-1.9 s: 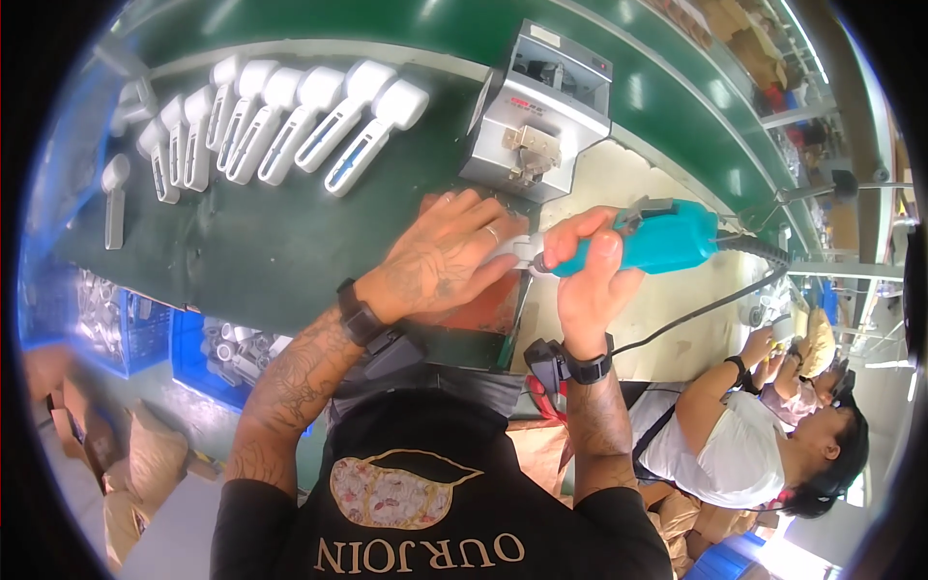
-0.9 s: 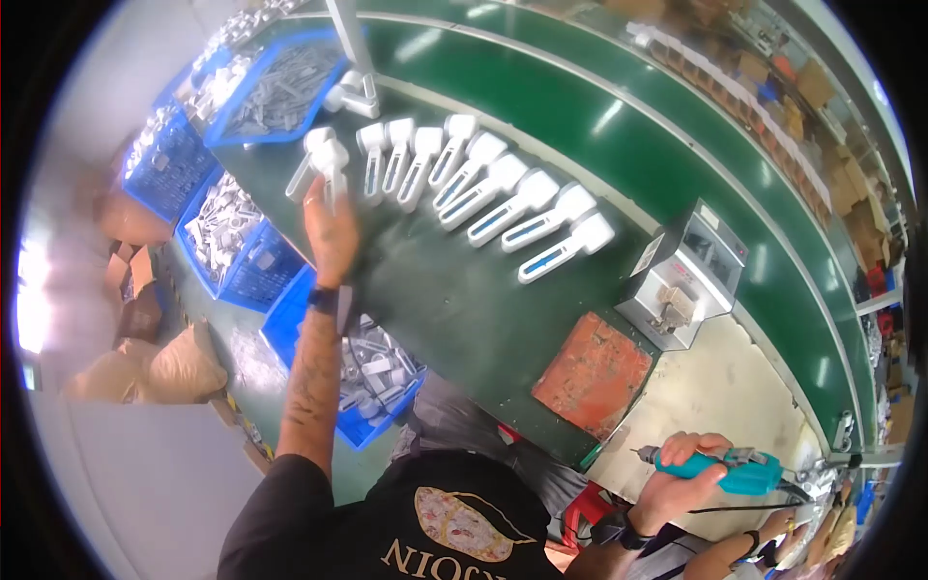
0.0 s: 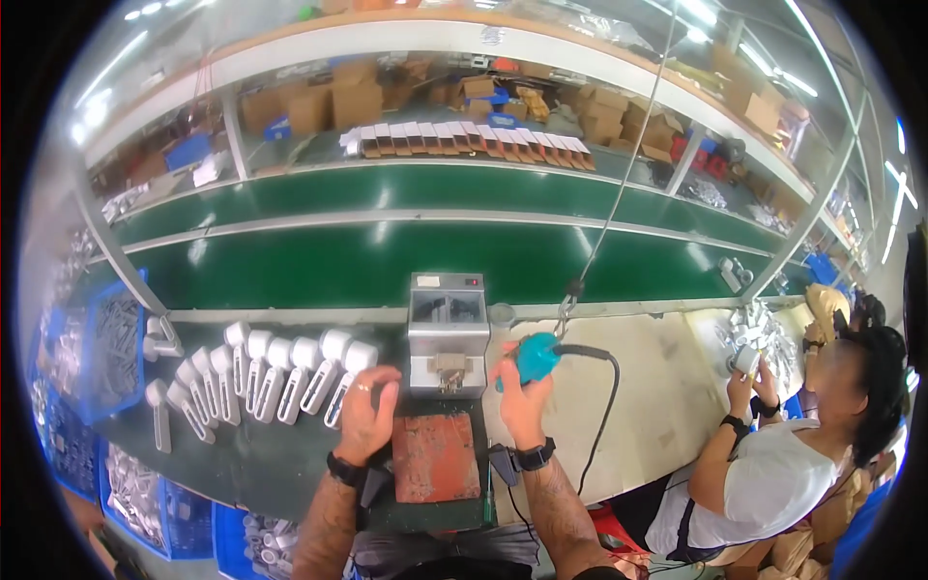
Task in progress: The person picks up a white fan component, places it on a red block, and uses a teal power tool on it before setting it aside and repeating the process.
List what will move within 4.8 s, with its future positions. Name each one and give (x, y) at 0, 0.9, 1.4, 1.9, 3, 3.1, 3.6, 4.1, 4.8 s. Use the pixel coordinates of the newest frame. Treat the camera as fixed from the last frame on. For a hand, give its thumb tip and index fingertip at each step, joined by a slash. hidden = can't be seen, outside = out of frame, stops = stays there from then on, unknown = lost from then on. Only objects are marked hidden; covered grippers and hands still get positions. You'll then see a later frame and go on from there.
teal electric screwdriver: (534, 358) (527, 389) (524, 390) (522, 391) (635, 461) (636, 462) (595, 442) (591, 427) (529, 405)
white handheld fan body: hidden hidden hidden (601, 368) (601, 368) (601, 367) (550, 414) (474, 445) (456, 450)
left hand: (389, 385)/(390, 375) (390, 390)/(401, 404) (391, 386)/(403, 408) (393, 393)/(402, 403) (613, 370)/(587, 361) (607, 370)/(583, 366) (536, 429)/(527, 414) (470, 454)/(467, 434) (473, 458)/(465, 436)
right hand: (506, 357)/(507, 346) (491, 394)/(500, 373) (486, 396)/(498, 374) (486, 397)/(496, 376) (605, 468)/(605, 441) (605, 470)/(605, 443) (562, 454)/(569, 431) (585, 443)/(545, 406) (500, 423)/(481, 394)

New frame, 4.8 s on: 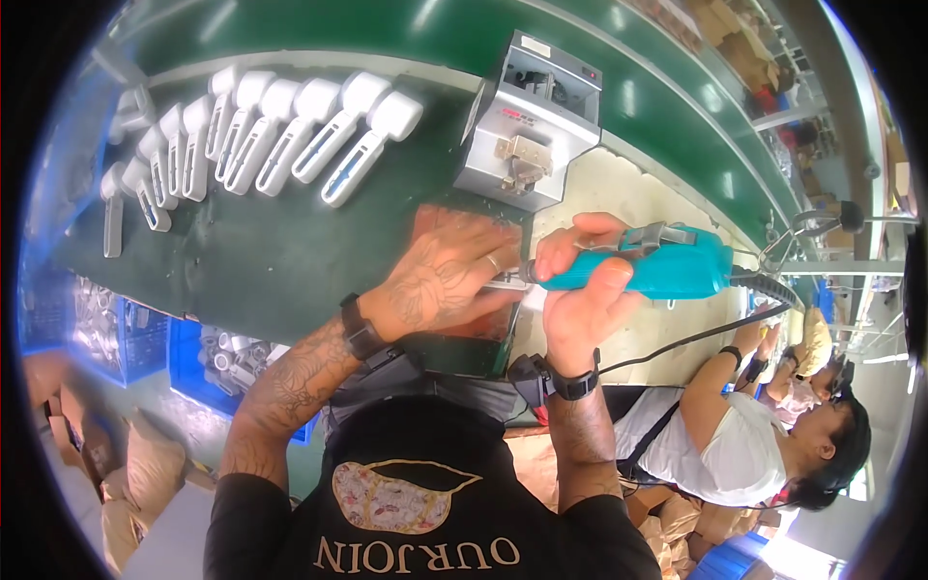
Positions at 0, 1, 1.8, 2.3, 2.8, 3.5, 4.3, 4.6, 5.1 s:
teal electric screwdriver: (655, 265) (652, 259) (626, 121) (617, 120) (644, 212) (624, 189) (659, 241) (645, 250) (631, 247)
white handheld fan body: (515, 283) (519, 284) (508, 256) (509, 259) (515, 266) (513, 263) (521, 264) (512, 264) (509, 263)
left hand: (511, 293)/(514, 261) (506, 294)/(517, 253) (506, 281)/(509, 242) (507, 281)/(511, 243) (501, 278)/(513, 234) (507, 279)/(500, 244) (500, 266)/(516, 234) (497, 268)/(502, 243) (495, 270)/(513, 235)
right hand: (625, 276)/(578, 218) (616, 274)/(574, 214) (584, 106)/(559, 110) (573, 111)/(546, 120) (600, 203)/(567, 184) (583, 180)/(555, 186) (616, 234)/(584, 209) (603, 248)/(571, 219) (585, 250)/(557, 238)

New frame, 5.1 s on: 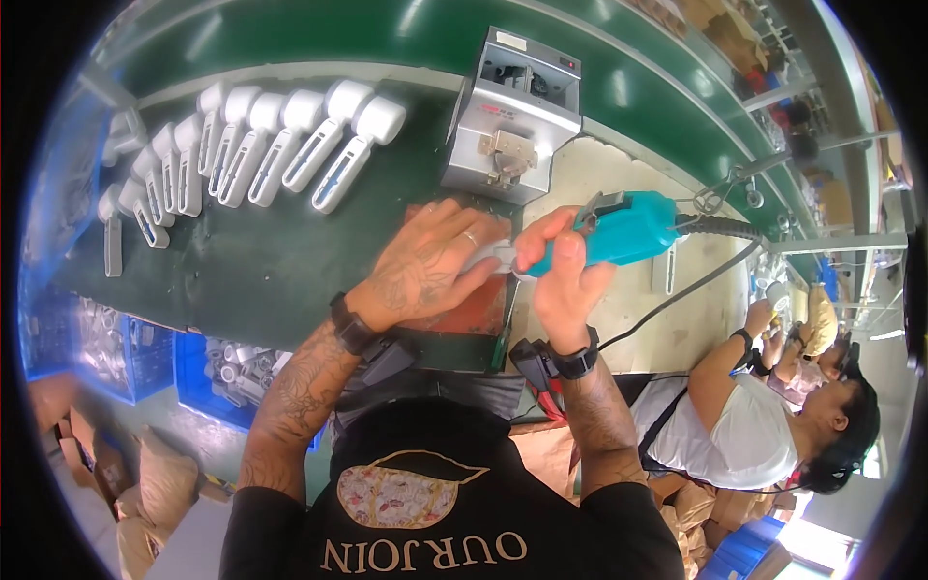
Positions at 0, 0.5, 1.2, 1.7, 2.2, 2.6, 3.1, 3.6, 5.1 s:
teal electric screwdriver: (618, 232) (656, 278) (648, 323) (661, 358) (694, 413) (682, 340) (661, 154) (603, 131) (606, 122)
white handheld fan body: (497, 257) (519, 291) (124, 239) stops
white handheld fan body: (668, 267) (668, 267) (668, 267) (668, 267) (672, 242) (637, 279) (522, 270) (500, 257) (498, 255)
left hand: (486, 265)/(502, 229) (489, 304)/(504, 276) (144, 248)/(122, 242) (509, 207)/(514, 186) (672, 259)/(646, 234) (592, 282)/(592, 264) (498, 286)/(506, 245) (490, 272)/(500, 233) (487, 269)/(505, 234)
right hand: (570, 237)/(543, 228) (631, 288)/(585, 258) (644, 341)/(602, 291) (620, 362)/(609, 327) (674, 429)/(657, 375) (668, 353)/(641, 312) (616, 135)/(582, 124) (547, 126)/(529, 128) (558, 111)/(541, 112)

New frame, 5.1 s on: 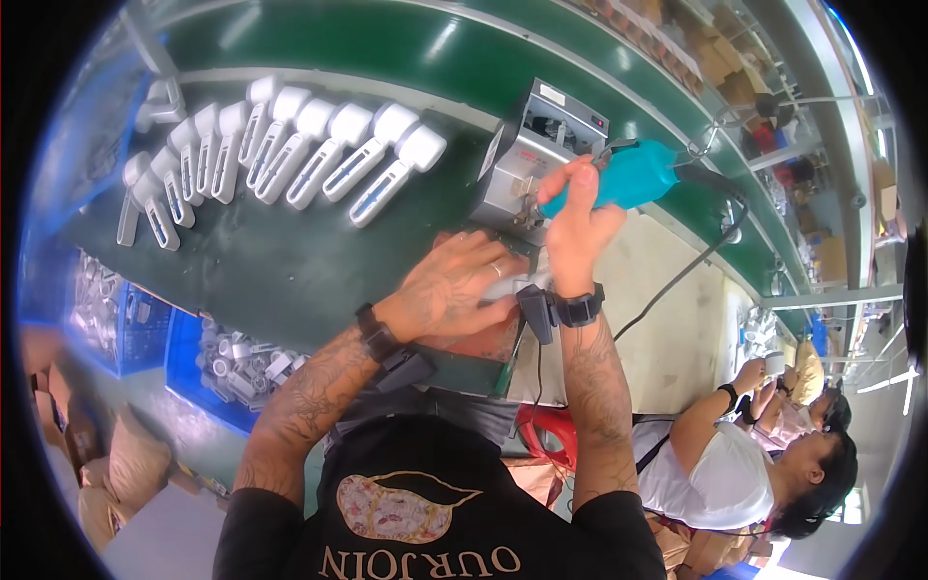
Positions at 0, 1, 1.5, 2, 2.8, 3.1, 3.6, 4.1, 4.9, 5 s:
teal electric screwdriver: (624, 177) (629, 275) (675, 340) (660, 369) (632, 359) (632, 358) (627, 353) stops
white handheld fan body: (171, 184) (171, 184) (171, 184) (171, 184) (171, 184) (171, 184) (159, 159) (158, 156) hidden hidden
white handheld fan body: (154, 209) (154, 209) (154, 209) (154, 209) (154, 209) (154, 209) (149, 181) (149, 180) hidden hidden
white handheld fan body: (518, 284) (516, 288) (521, 336) (131, 246) (131, 220) (131, 220) (137, 210) (136, 207) hidden hidden
bunch of white fan bodies: hidden hidden hidden (136, 197) (136, 197) (136, 197) (137, 184) (136, 181) (137, 331) (145, 339)
left hand: (501, 297)/(521, 268) (504, 295)/(521, 267) (490, 344)/(507, 316) (151, 261)/(134, 256) (208, 166)/(178, 165) (220, 160)/(180, 159) (215, 174)/(194, 147) (220, 154)/(181, 146) (200, 308)/(170, 302) (201, 332)/(177, 329)
right hand: (584, 163)/(568, 161) (590, 273)/(568, 265) (678, 348)/(634, 313) (664, 377)/(626, 337) (628, 372)/(593, 332) (627, 370)/(591, 329) (626, 363)/(587, 328) (622, 367)/(584, 333) (625, 361)/(586, 322) (625, 359)/(589, 319)

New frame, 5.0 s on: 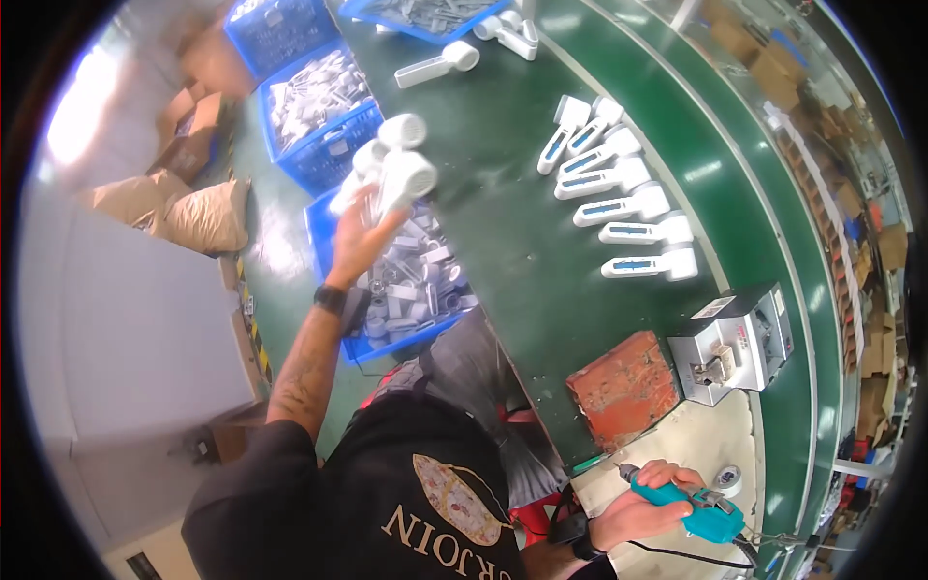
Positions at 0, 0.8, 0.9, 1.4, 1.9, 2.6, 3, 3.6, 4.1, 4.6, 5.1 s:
teal electric screwdriver: (693, 509) (677, 531) (681, 532) (683, 509) (691, 509) (677, 523) (686, 514) (666, 542) outside (669, 547) (716, 527)
white handheld fan body: (726, 483) (726, 483) (726, 483) (726, 483) (726, 483) (726, 483) (726, 483) (726, 483) (715, 492) (695, 488) (665, 435)
bunch of white fan bodies: (597, 157) (597, 157) (597, 157) (571, 156) (395, 197) hidden hidden hidden hidden hidden hidden
pair of white fan bodies: (650, 248) (650, 248) (650, 248) (650, 248) (650, 248) (651, 251) (490, 213) hidden hidden hidden hidden
left hand: (402, 214)/(380, 191) (604, 212)/(597, 162) (598, 199)/(588, 162) (568, 212)/(566, 168) (402, 253)/(381, 221) (634, 275)/(640, 246) (476, 252)/(470, 224) (529, 246)/(541, 248) (712, 506)/(715, 483) (678, 473)/(691, 460) (636, 432)/(651, 421)
right hand: (689, 512)/(683, 470) (670, 533)/(665, 493) (673, 535)/(669, 494) (672, 516)/(667, 471) (685, 518)/(679, 474) (666, 528)/(662, 485) (682, 520)/(669, 476) (648, 538)/(653, 500) outside/(641, 547) (653, 524)/(666, 512) (709, 518)/(709, 474)

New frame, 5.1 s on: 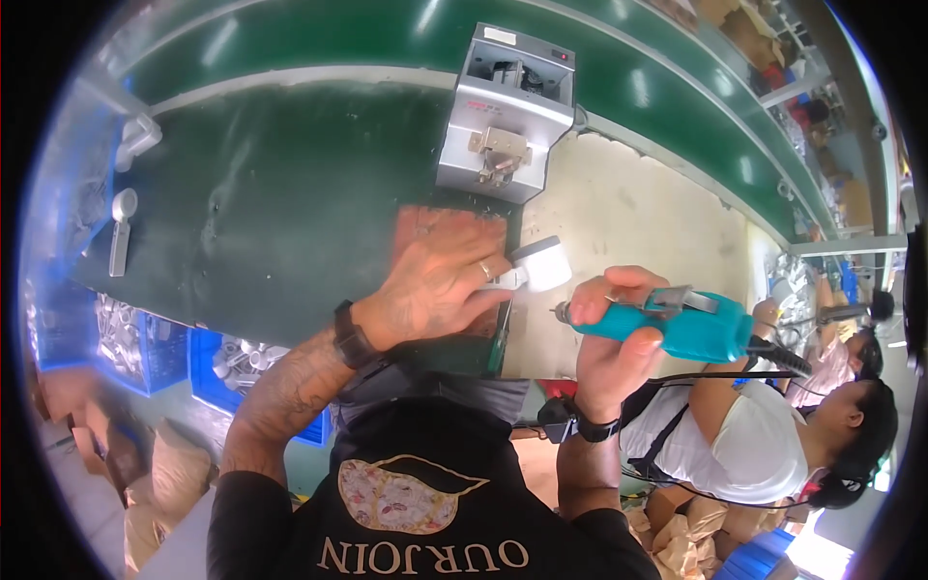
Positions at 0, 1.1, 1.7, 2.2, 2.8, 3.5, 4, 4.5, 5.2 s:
teal electric screwdriver: (674, 323) (588, 102) (621, 183) (609, 193) (611, 105) (627, 229) (618, 233) (607, 227) (657, 371)
white handheld fan body: (525, 270) (497, 255) (500, 260) (495, 259) (495, 254) (486, 258) (484, 259) (482, 266) (281, 159)
left hand: (501, 291)/(503, 269) (496, 278)/(499, 235) (500, 278)/(497, 234) (501, 280)/(493, 237) (496, 276)/(496, 234) (488, 262)/(497, 230) (487, 265)/(495, 236) (483, 269)/(491, 238) (454, 198)/(458, 184)
right hand: (642, 334)/(610, 265) (536, 93)/(522, 104) (572, 173)/(547, 167) (561, 187)/(539, 197) (557, 92)/(539, 101) (584, 223)/(557, 198) (570, 229)/(546, 219) (567, 227)/(542, 224) (626, 395)/(603, 336)

